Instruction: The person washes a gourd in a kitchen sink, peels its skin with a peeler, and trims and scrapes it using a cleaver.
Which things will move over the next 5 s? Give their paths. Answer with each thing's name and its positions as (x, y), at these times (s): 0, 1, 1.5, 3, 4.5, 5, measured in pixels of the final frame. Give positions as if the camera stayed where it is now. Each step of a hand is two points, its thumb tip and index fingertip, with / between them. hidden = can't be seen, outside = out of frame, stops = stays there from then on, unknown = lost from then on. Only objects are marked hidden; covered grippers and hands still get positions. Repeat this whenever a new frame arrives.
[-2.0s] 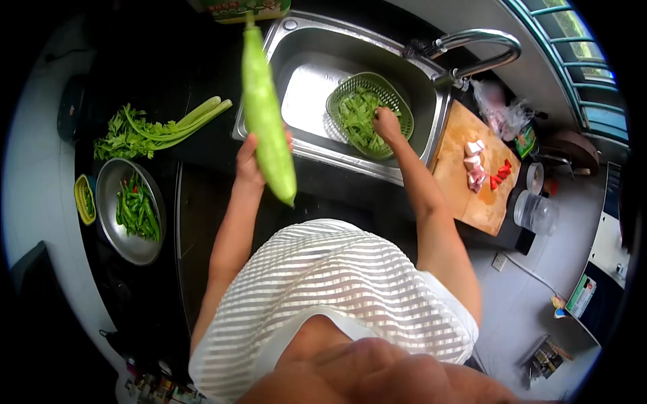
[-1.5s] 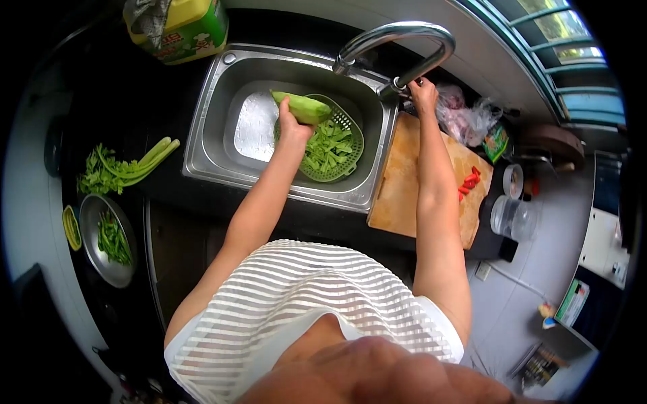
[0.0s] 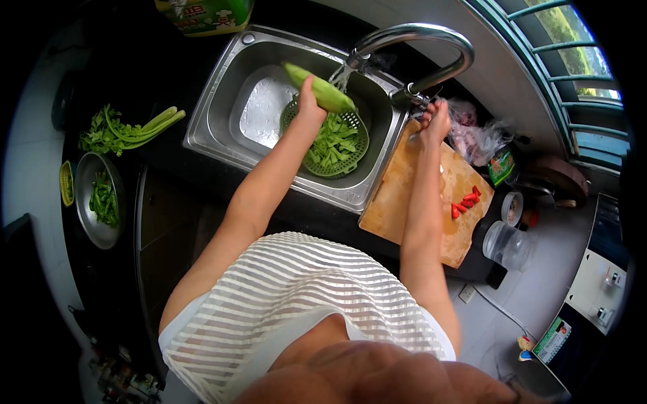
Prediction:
long green gourd: (321, 91) (323, 104) (320, 103) (327, 137) (249, 172) (247, 191)
left hand: (310, 74)/(319, 79) (307, 88)/(322, 90) (315, 87)/(327, 92) (317, 122)/(337, 129) (263, 137)/(284, 136) (261, 161)/(278, 160)
right hand: (444, 102)/(435, 100) (350, 99)/(351, 95) (351, 166)/(352, 158) (574, 229)/(574, 222) (319, 168)/(316, 134) (314, 169)/(310, 135)

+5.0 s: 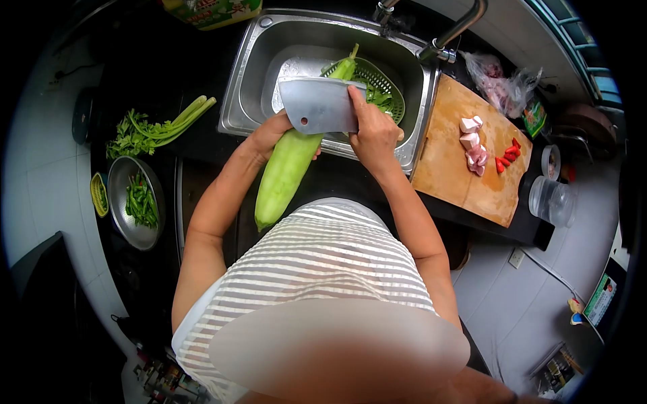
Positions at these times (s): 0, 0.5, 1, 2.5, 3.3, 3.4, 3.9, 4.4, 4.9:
long green gourd: (296, 151) (301, 158) (303, 158) (302, 153) (356, 115) (322, 128) (309, 96) (327, 104) (324, 147)
cleaver with wooden handle: (321, 106) (355, 88) (322, 116) (373, 121) (348, 145) (379, 129) (396, 116) (374, 99) (338, 104)
left hand: (308, 117)/(323, 118) (314, 131)/(332, 119) (312, 123)/(327, 129) (312, 144)/(331, 118) (327, 145)/(341, 111) (324, 139)/(331, 102) (287, 51)/(316, 52) (300, 65)/(325, 57) (327, 104)/(348, 106)
right hand: (360, 125)/(352, 88) (383, 118)/(381, 84) (359, 133)/(352, 100) (392, 144)/(384, 123) (388, 164)/(381, 130) (383, 154)/(390, 127) (378, 141)/(378, 145) (351, 146)/(371, 116) (375, 125)/(375, 89)

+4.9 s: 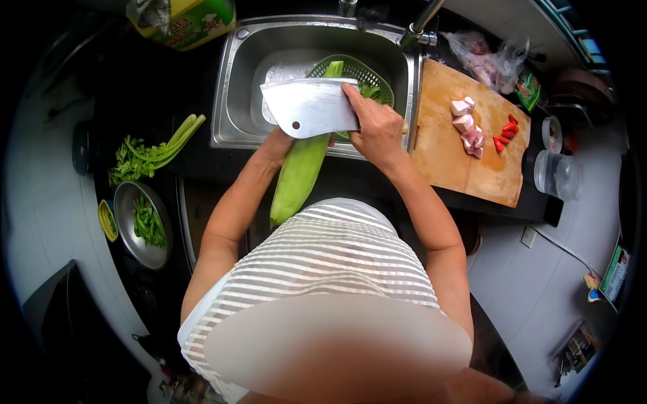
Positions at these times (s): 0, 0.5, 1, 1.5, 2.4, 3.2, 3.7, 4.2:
long green gourd: (307, 151) (295, 164) (297, 164) (292, 167) (291, 163) (297, 161) (292, 155) (288, 155)
cleaver with wooden handle: (315, 106) (334, 100) (313, 119) (304, 121) (298, 128) (320, 113) (343, 101) (322, 105)
left hand: (303, 109)/(327, 106) (306, 134)/(323, 118) (311, 134)/(319, 124) (292, 124)/(317, 129) (288, 118)/(316, 116) (296, 124)/(324, 127) (291, 125)/(317, 128) (291, 119)/(312, 109)
right hand: (357, 121)/(349, 85) (362, 121)/(357, 90) (352, 132)/(340, 102) (340, 135)/(331, 106) (337, 142)/(327, 110) (348, 129)/(344, 99) (362, 124)/(363, 98) (320, 136)/(335, 107)

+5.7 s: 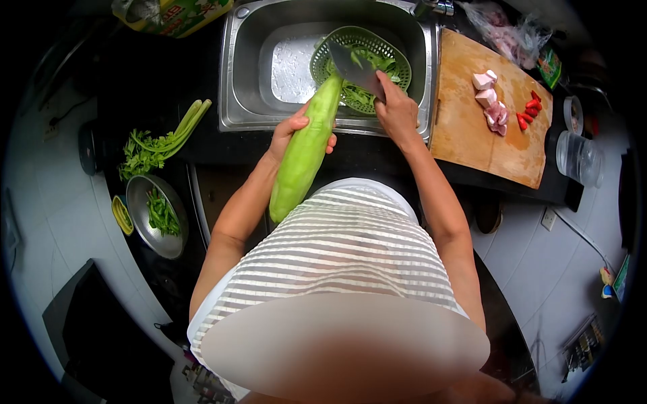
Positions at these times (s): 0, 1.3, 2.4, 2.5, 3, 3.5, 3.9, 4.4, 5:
long green gourd: (307, 145) (279, 84) (309, 137) (306, 160) (313, 150) (316, 128) (324, 115) (298, 159) (293, 164)
cleaver with wooden handle: (358, 70) (363, 61) (342, 106) (323, 117) (329, 108) (358, 101) (396, 83) (315, 111) (310, 117)
left hand: (303, 117)/(333, 107) (238, 75)/(250, 63) (318, 123)/(323, 96) (314, 112)/(326, 104) (328, 123)/(335, 117) (330, 140)/(327, 95) (325, 136)/(330, 88) (302, 94)/(329, 85) (286, 95)/(320, 88)
right hand: (380, 98)/(380, 71) (351, 88)/(349, 93) (381, 113)/(370, 81) (372, 119)/(354, 89) (372, 112)/(358, 86) (387, 111)/(373, 87) (412, 117)/(406, 98) (366, 116)/(352, 83) (364, 128)/(346, 92)

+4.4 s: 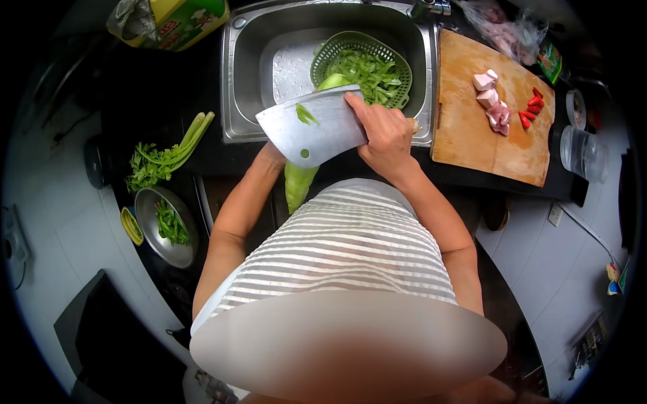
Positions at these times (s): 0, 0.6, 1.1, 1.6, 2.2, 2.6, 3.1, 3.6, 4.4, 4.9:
long green gourd: (301, 172) (296, 176) (304, 155) (305, 184) (310, 155) (286, 179) (297, 164) (303, 163) (301, 160) (290, 185)
cleaver with wooden handle: (315, 125) (311, 131) (341, 100) (308, 142) (359, 87) (302, 134) (319, 112) (332, 113) (344, 100) (304, 139)
left hand: (301, 108)/(328, 96) (287, 108)/(320, 99) (293, 125)/(328, 115) (306, 117)/(320, 98) (305, 131)/(326, 109) (287, 114)/(322, 102) (284, 123)/(325, 119) (294, 131)/(327, 121) (289, 122)/(327, 126) (299, 126)/(318, 118)
right hand: (367, 127)/(350, 97) (365, 138)/(345, 105) (375, 116)/(368, 87) (361, 149)/(339, 115) (390, 111)/(384, 81) (354, 139)/(331, 109) (361, 122)/(345, 91) (373, 125)/(357, 97) (373, 122)/(363, 93) (355, 141)/(336, 111)

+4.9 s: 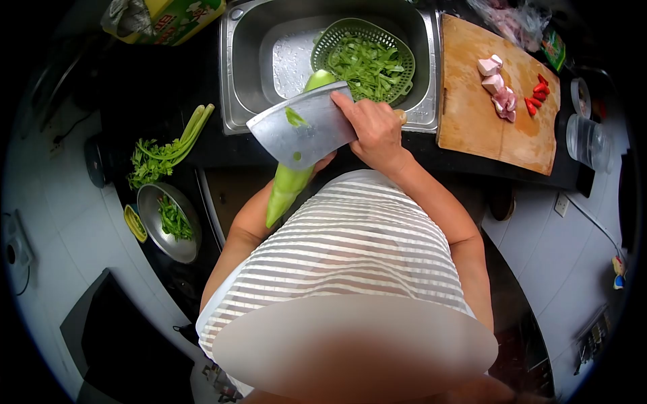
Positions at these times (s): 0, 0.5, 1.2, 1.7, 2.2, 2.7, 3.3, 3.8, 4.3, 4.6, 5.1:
long green gourd: (292, 174) (290, 132) (321, 75) (336, 46) (340, 30) (338, 25) (275, 63) (351, 24) (338, 43) (343, 51) (368, 48)
cleaver with wooden handle: (305, 125) (385, 74) (436, 38) outside (438, 0) outside (321, 17) (456, 5) outside (572, 119) (581, 153)
left hand: (300, 113)/(319, 104) (270, 95)/(326, 93) (308, 40)/(339, 41) (319, 24)/(352, 19) (340, 15)/(353, 1) (337, 24)/(340, 1) (274, 70)/(271, 41) (357, 26)/(359, 2) (342, 40)/(340, 16) (346, 44)/(343, 20) (372, 39)/(362, 14)
right hand: (358, 126)/(337, 95) (426, 76)/(410, 58) (466, 38)/(455, 37) outside (460, 1)/outside (456, 9)/(455, 5) (361, 21)/(347, 14) (485, 28)/(486, 23) (474, 24)/(474, 23) (547, 131)/(554, 126) unknown

